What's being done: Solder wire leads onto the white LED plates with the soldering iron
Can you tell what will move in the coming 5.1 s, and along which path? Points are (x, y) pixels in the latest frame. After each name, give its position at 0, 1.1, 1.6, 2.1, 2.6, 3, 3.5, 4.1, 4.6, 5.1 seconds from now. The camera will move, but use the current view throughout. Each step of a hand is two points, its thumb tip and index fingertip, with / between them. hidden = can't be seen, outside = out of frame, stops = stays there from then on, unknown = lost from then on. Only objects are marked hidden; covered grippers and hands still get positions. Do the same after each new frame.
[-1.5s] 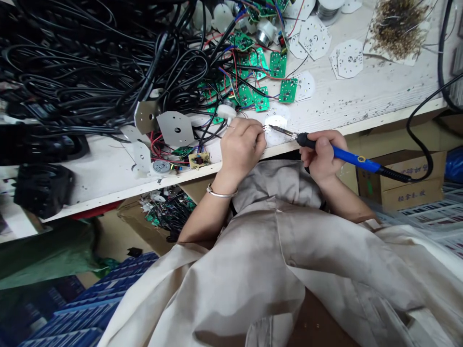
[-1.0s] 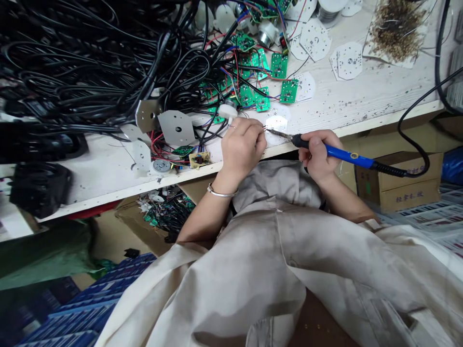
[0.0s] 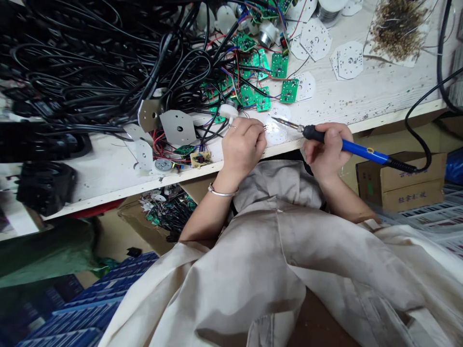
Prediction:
blue soldering iron: (339, 144) (294, 142) (294, 146) (301, 146) (289, 144) (317, 147) (328, 146) stops
left hand: (261, 130)/(263, 132) (231, 135)/(230, 133) (228, 147)/(234, 150) (258, 116)/(257, 123) (264, 138)/(263, 136) (262, 139)/(262, 139) (257, 139)/(258, 142) stops
right hand: (332, 128)/(316, 131) (280, 140)/(276, 129) (282, 143)/(282, 131) (284, 145)/(287, 132) (279, 145)/(277, 135) (304, 142)/(300, 127) (315, 132)/(300, 138) (314, 131)/(299, 136) (313, 132)/(299, 138) (321, 130)/(304, 134)

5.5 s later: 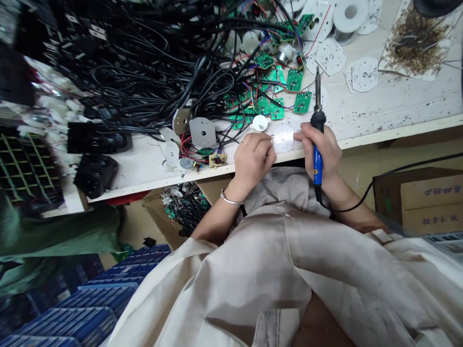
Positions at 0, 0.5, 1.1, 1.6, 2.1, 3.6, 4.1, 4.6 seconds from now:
blue soldering iron: (318, 145) (306, 146) (304, 156) (304, 159) (300, 155) (292, 160) (425, 116) (411, 101)
white LED plate: (283, 138) (236, 162) (219, 154) (225, 153) (211, 152) stops
small round white motor: (260, 123) (241, 146) hidden hidden (234, 152) hidden hidden hidden
left hand: (270, 145)/(273, 148) (225, 158)/(226, 164) (210, 145)/(211, 145) (230, 161)/(228, 146) (221, 156)/(221, 147) (246, 134)/(229, 117) (250, 142)/(248, 137) (257, 140)/(256, 140)
right hand: (305, 143)/(300, 129) (293, 141)/(286, 131) (292, 152)/(287, 148) (289, 151)/(288, 149) (290, 146)/(284, 145) (284, 151)/(272, 147) (411, 102)/(417, 69) (401, 86)/(407, 65)

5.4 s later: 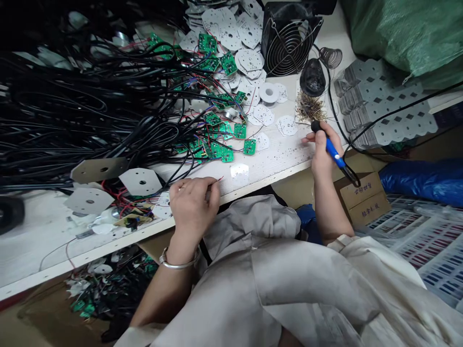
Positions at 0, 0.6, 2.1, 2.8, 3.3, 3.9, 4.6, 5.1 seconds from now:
blue soldering iron: (327, 143) (250, 190) (271, 191) (252, 194) (253, 193) (249, 197) (271, 197) (266, 197)
white LED plate: (239, 173) (230, 180) (235, 179) (231, 180) (231, 179) (229, 182) stops
left hand: (215, 182)/(215, 184) (220, 184)/(221, 186) (222, 182)/(226, 183) (223, 179)/(226, 180) (224, 179)/(227, 182) (225, 184)/(225, 186) (218, 182)/(221, 187) (218, 182)/(222, 186)
right hand: (319, 131)/(319, 122) (241, 189)/(232, 182) (259, 191)/(257, 181) (243, 194)/(236, 187) (244, 190)/(235, 185) (242, 194)/(235, 188) (257, 195)/(254, 191) (251, 196)/(247, 194)

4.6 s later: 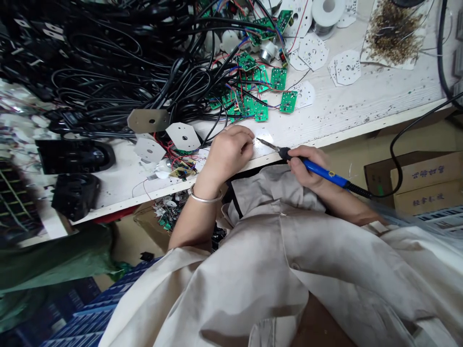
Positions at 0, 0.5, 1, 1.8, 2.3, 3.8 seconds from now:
blue soldering iron: (307, 164) (302, 164) (314, 160) (292, 156) (277, 165) (283, 158)
small round white motor: hidden hidden hidden (142, 181) (125, 173) (238, 128)
left hand: (250, 143)/(252, 148) (250, 142)/(253, 147) (250, 143)/(253, 148) (141, 186)/(132, 181) (116, 177)/(122, 176) (254, 141)/(257, 142)
right hand: (292, 160)/(287, 156) (285, 160)/(281, 157) (297, 154)/(291, 146) (279, 155)/(275, 150) (271, 154)/(259, 151) (275, 152)/(268, 148)

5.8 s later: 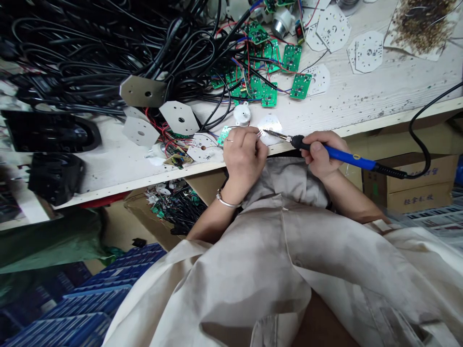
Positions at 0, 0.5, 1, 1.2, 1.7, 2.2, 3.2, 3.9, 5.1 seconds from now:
blue soldering iron: hidden (330, 151) (328, 147) (329, 145) (343, 143) (351, 142) (336, 72) (333, 65) (434, 79)
white LED plate: (270, 130) (270, 130) (270, 130) (270, 130) (270, 130) (221, 144) (188, 156) stops
small round white motor: (242, 114) (242, 114) (242, 114) (242, 114) (242, 114) (232, 122) (191, 143) stops
small green circuit board with red leads: (224, 136) (224, 136) (223, 136) (223, 136) (223, 137) (218, 139) (209, 145) (209, 145) hidden
left hand: (255, 141)/(259, 144) (257, 141)/(259, 143) (256, 142)/(260, 143) (256, 142)/(260, 143) (259, 141)/(261, 142) (233, 149)/(233, 148) (282, 108)/(273, 101) (272, 144)/(273, 145) (260, 134)/(261, 138)

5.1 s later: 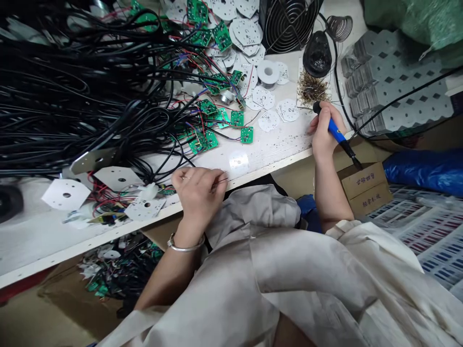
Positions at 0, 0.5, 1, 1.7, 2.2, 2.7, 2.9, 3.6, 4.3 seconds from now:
blue soldering iron: (330, 124) (324, 125) (314, 155) (287, 174) (281, 175) (287, 174) (279, 175) (254, 179) (256, 179)
white LED plate: (238, 161) (238, 161) (238, 161) (238, 161) (238, 161) (238, 161) (238, 161) (233, 170) (232, 171)
left hand: (222, 173)/(223, 177) (226, 172)/(228, 174) (228, 168)/(230, 171) (226, 166)/(228, 169) (227, 166)/(229, 169) (227, 165)/(230, 170) (226, 167)/(229, 171) (229, 183)/(228, 178) (224, 166)/(226, 169)
right hand: (326, 108)/(318, 104) (321, 109)/(312, 106) (307, 142)/(297, 140) (274, 165)/(264, 167) (268, 167)/(258, 169) (278, 165)/(268, 166) (269, 172)/(262, 162) (244, 182)/(237, 171) (247, 184)/(240, 173)

